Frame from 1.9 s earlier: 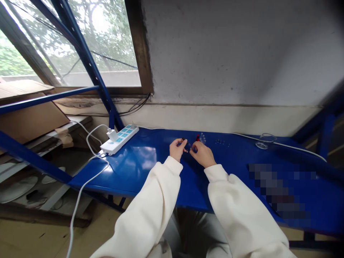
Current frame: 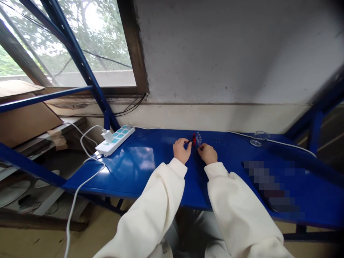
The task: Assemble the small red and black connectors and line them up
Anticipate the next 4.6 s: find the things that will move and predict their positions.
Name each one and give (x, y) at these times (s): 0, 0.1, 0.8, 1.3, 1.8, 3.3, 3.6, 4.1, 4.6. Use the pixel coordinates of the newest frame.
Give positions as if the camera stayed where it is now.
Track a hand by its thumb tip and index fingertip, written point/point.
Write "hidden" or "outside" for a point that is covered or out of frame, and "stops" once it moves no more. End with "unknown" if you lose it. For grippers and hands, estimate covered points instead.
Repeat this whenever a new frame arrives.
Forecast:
small black connector: (189, 142) (189, 142) (187, 140) (189, 144) (188, 142) (172, 137) (164, 140) (164, 141) hidden
left hand: (190, 143)/(189, 143) (190, 143)/(189, 142) (188, 142)/(188, 140) (191, 144)/(191, 143) (191, 143)/(190, 142) (177, 140)/(176, 141) (166, 142)/(164, 143) (164, 145)/(163, 145) (169, 140)/(163, 135)
right hand: (199, 149)/(200, 149) (197, 149)/(198, 150) (194, 150)/(195, 151) (194, 148)/(195, 150) (194, 147)/(195, 148) (192, 146)/(191, 144) (202, 142)/(202, 141) (201, 148)/(203, 146) (199, 147)/(202, 146)

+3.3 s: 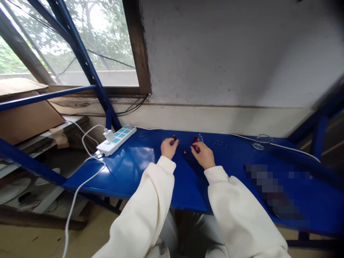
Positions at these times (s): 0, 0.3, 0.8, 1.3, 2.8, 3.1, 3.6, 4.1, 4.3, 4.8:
small black connector: (174, 138) (166, 141) (165, 142) hidden (165, 143) stops
left hand: (179, 141)/(177, 143) (167, 143)/(166, 144) (166, 145)/(165, 146) (171, 141)/(164, 136) (189, 144)/(190, 144) (188, 143)/(189, 142) (191, 145)/(194, 139) (191, 147)/(197, 139) (191, 145)/(194, 138) (193, 147)/(194, 146)
right hand: (194, 147)/(193, 146) (204, 144)/(204, 143) (203, 150)/(205, 148) (201, 149)/(203, 148) (199, 150)/(199, 151) (197, 150)/(198, 151) (196, 150)/(197, 151) stops

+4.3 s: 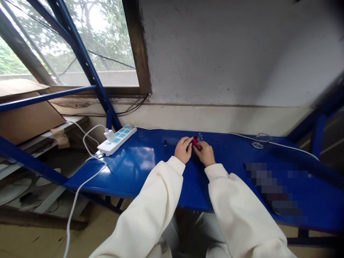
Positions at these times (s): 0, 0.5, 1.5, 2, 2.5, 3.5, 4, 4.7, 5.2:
small red connector: (195, 143) (194, 146) (171, 134) (169, 141) stops
small red connector: hidden hidden (196, 141) (196, 141) (196, 141) (196, 141) (196, 141) (196, 141) (191, 147)
left hand: (191, 145)/(194, 138) (193, 146)/(194, 145) (172, 132)/(170, 131) (169, 139)/(168, 139) (168, 139)/(169, 139) (173, 137)/(171, 136) (193, 148)/(197, 138) (195, 143)/(196, 143) (190, 146)/(189, 144)

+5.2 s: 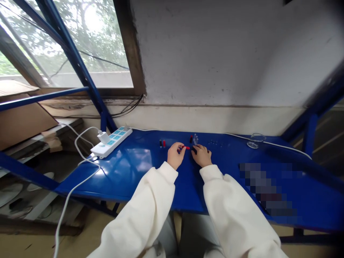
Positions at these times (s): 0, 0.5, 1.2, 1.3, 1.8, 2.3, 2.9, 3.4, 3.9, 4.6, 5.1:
small red connector: (187, 148) (184, 146) (181, 144) (181, 144) (181, 143) (179, 141) (185, 142) (187, 145) (188, 142) (169, 143) (168, 143)
clear plastic sleeve: hidden hidden (191, 140) (191, 139) (187, 143) (186, 143) (187, 143) (184, 146) (184, 141) hidden hidden
left hand: (185, 147)/(184, 145) (183, 147)/(181, 146) (180, 145)/(178, 144) (179, 145)/(178, 144) (178, 144)/(176, 144) (179, 144)/(176, 137) (184, 146)/(182, 139) (185, 147)/(185, 146) (186, 141)/(187, 140) (170, 140)/(169, 141) (168, 140)/(168, 141)
right hand: (193, 151)/(193, 146) (193, 150)/(193, 145) (191, 149)/(189, 146) (192, 146)/(190, 145) (193, 144)/(191, 142) (193, 144)/(192, 142) (192, 144)/(192, 143) (191, 149)/(190, 138) (190, 150)/(189, 139) (189, 150)/(187, 141) (189, 150)/(186, 142)

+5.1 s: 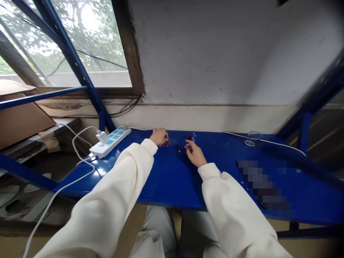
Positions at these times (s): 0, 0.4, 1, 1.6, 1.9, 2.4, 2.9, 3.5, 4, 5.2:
small black connector: (190, 138) (190, 138) (190, 138) (190, 138) (188, 139) (185, 142) (182, 145) (179, 145) (177, 143) (181, 143)
left hand: (167, 139)/(167, 140) (167, 140)/(168, 140) (167, 140)/(168, 140) (186, 146)/(190, 137) (187, 148)/(191, 133) (189, 141)/(191, 141) (184, 145)/(184, 143) (182, 144)/(180, 143) (180, 143)/(179, 143) (184, 144)/(182, 138)
right hand: (188, 149)/(185, 141) (188, 149)/(184, 142) (188, 149)/(185, 142) (195, 149)/(194, 143) (194, 150)/(195, 143) (193, 150)/(194, 143) (189, 147)/(192, 142) (189, 148)/(191, 143) (194, 142)/(192, 141) (193, 140)/(192, 140)

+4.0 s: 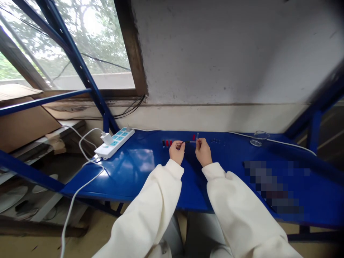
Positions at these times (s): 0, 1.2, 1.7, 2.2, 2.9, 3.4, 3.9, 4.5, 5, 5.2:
small black connector: (182, 144) (186, 143) (190, 146) (191, 146) (178, 143) (175, 143) stops
clear plastic sleeve: (193, 143) (192, 144) (192, 145) (193, 145) (178, 139) hidden hidden hidden (174, 139) (174, 139)
left hand: (185, 143)/(183, 143) (188, 144)/(187, 138) (192, 147)/(191, 145) (192, 147)/(192, 145) (178, 141)/(178, 140) (175, 140)/(175, 140) (174, 141)/(175, 140) (187, 139)/(189, 133) (193, 144)/(194, 132) (194, 141)/(195, 135)

